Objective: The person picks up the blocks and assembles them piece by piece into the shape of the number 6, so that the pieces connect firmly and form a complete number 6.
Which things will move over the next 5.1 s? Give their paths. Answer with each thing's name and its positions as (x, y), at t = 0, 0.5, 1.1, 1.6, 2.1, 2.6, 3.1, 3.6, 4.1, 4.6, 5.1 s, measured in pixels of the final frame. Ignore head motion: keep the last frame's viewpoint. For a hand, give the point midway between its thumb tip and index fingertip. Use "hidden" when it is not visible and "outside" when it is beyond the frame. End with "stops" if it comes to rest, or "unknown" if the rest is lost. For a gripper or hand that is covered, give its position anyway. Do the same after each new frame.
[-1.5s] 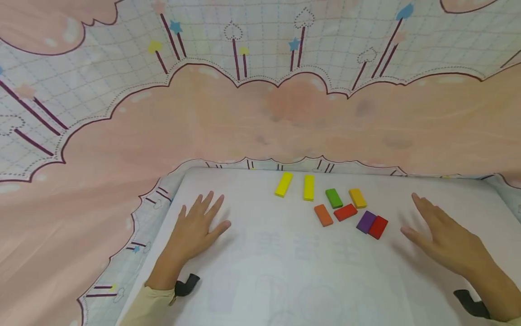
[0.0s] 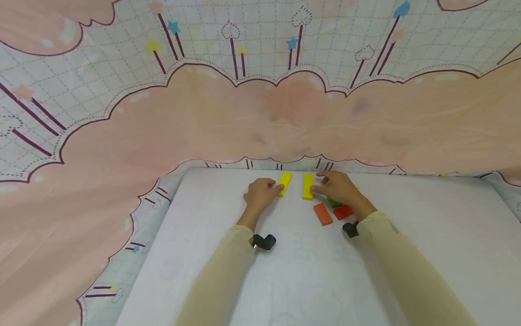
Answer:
long yellow block: (284, 184) (284, 182) (284, 185) (274, 214) (273, 219) (271, 220) (271, 220) (271, 220) (270, 219) stops
long yellow block: (308, 187) (308, 186) (311, 186) (310, 188) (294, 192) (285, 190) (282, 191) stops
left hand: (273, 184) (276, 185) (275, 190) (268, 214) (270, 212) (266, 212) (266, 213) (265, 220) (265, 219) stops
right hand: (308, 182) (304, 182) (308, 182) (308, 180) (293, 186) (284, 185) (281, 186) stops

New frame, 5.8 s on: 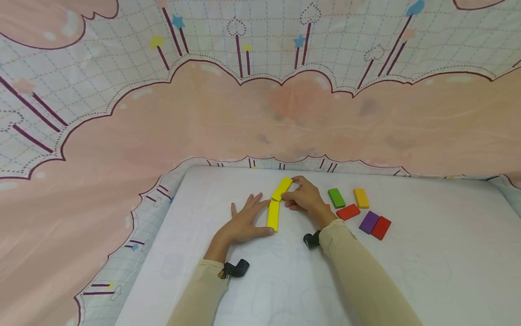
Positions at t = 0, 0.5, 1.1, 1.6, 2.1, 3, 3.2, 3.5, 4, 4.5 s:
orange block: (328, 207) (328, 207) (328, 207) (328, 207) (328, 207) (327, 216) (327, 217) (327, 218) (310, 230) (299, 233)
right hand: (280, 188) (280, 188) (280, 187) (289, 183) (315, 204) (322, 215) (323, 217) (323, 214) (305, 222) (294, 226)

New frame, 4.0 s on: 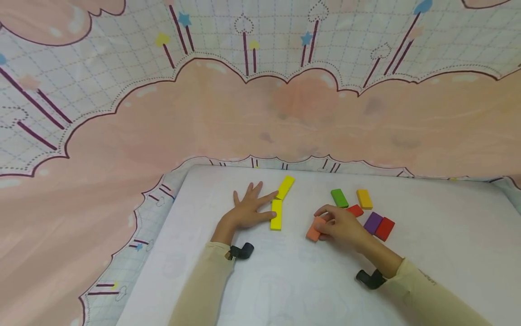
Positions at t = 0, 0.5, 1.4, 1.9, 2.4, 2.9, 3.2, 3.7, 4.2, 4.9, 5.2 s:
orange block: (316, 229) (304, 232) (291, 231) stops
right hand: (308, 222) (298, 226) (290, 227) (289, 226) (290, 227) (291, 228) (291, 228) (291, 229) (292, 228) (320, 213) (336, 214)

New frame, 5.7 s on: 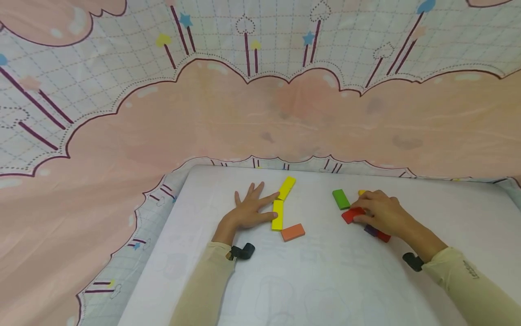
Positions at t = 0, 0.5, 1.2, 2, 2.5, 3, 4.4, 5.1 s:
red block: (353, 215) (350, 221) (343, 227) (326, 245) (321, 238) (321, 234) stops
right hand: (346, 217) (343, 221) (332, 228) (313, 239) (309, 232) (308, 229) (308, 233) (308, 234)

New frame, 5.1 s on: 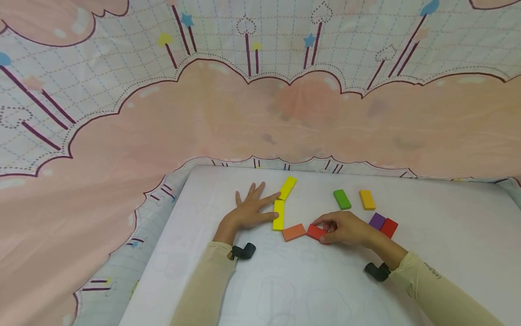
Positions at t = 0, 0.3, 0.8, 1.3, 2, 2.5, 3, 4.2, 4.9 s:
green block: (342, 199) (342, 199) (342, 199) (342, 199) (341, 199) (340, 199) (342, 199) (339, 248) (333, 254)

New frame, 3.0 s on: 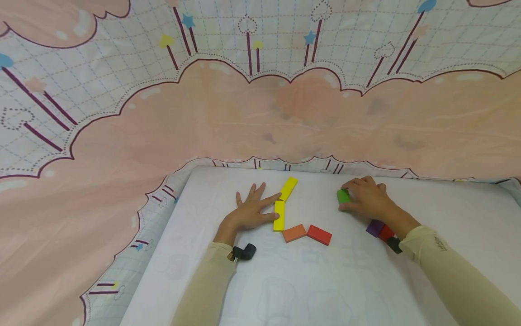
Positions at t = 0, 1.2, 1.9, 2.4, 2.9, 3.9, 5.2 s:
green block: (344, 197) (342, 246) (336, 253) stops
right hand: (334, 199) (333, 239) (329, 246) (329, 255) (327, 260) stops

